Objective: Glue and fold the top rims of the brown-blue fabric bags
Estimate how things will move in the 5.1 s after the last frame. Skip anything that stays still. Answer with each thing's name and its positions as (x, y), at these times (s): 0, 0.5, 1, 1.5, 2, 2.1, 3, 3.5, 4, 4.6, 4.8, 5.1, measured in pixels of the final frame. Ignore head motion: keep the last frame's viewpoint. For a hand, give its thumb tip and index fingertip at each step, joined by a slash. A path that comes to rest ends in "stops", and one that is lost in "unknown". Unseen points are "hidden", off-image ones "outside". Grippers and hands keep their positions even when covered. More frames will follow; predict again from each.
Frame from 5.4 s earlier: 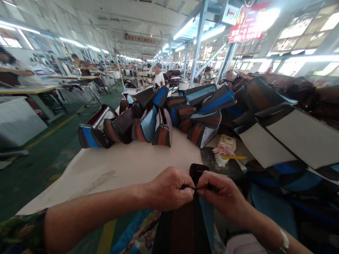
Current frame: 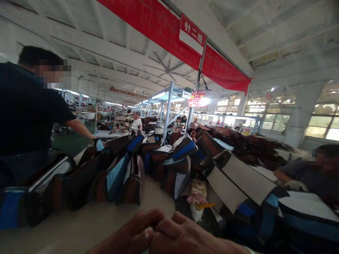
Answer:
dark bag with teal stripe and pale side: (156, 176) (150, 247) outside outside outside outside outside outside outside outside stops
right hand: outside/(148, 248) (175, 247)/(179, 234) outside/(170, 251) (164, 253)/(167, 253) (167, 252)/(168, 253) (167, 252)/outside (178, 239)/(172, 248) outside outside/(165, 250) outside outside outside

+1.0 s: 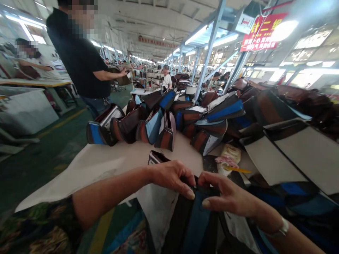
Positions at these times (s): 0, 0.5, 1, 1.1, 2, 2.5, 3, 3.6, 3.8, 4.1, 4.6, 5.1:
dark bag with teal stripe and pale side: (183, 210) (184, 211) (184, 212) (184, 212) (187, 218) (189, 223) (170, 216) (151, 231) (151, 232) (153, 228) (153, 231) (153, 226)
left hand: (196, 205)/(193, 195) (193, 198)/(193, 196) (193, 195)/(192, 196) (192, 194)/(193, 197) (199, 204)/(196, 207) (193, 205)/(196, 209) (172, 191)/(172, 190) (175, 224)/(168, 211) (170, 219)/(168, 210) (168, 210)/(170, 209) (167, 209)/(169, 213) (178, 190)/(165, 210)
right hand: (203, 209)/(204, 197) (198, 198)/(200, 197) (201, 197)/(202, 198) (201, 197)/(202, 198) (215, 193)/(207, 197) (209, 212)/(207, 213) (195, 207)/(202, 198) (177, 225)/(183, 209) (179, 214)/(179, 204) (178, 205)/(181, 204) (180, 208)/(181, 205) (187, 209)/(175, 213)

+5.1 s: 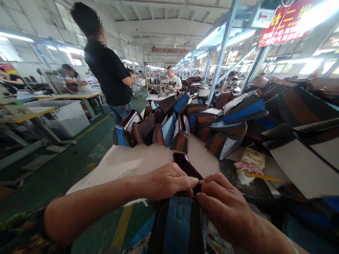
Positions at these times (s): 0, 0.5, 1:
dark bag with teal stripe and pale side: (178, 214) (181, 221) (180, 221)
left hand: (199, 184)/(187, 202) (201, 209)/(188, 214) (201, 188)/(189, 210)
right hand: (208, 204)/(197, 206) (203, 201)/(205, 213) (197, 201)/(207, 212)

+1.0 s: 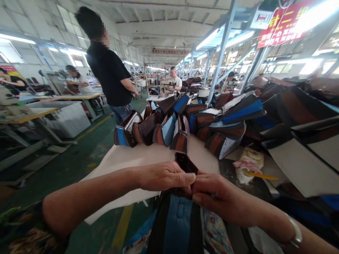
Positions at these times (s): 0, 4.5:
dark bag with teal stripe and pale side: (178, 214) (213, 190)
right hand: (195, 195)/(204, 205) (220, 191)/(220, 185)

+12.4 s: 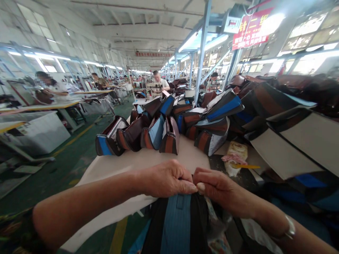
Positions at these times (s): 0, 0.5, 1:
dark bag with teal stripe and pale side: (178, 220) (183, 218) (187, 216)
left hand: (199, 195)/(180, 196) (191, 187)/(177, 190) (193, 176)/(183, 193)
right hand: (199, 185)/(201, 195) (201, 188)/(212, 204) (195, 187)/(210, 200)

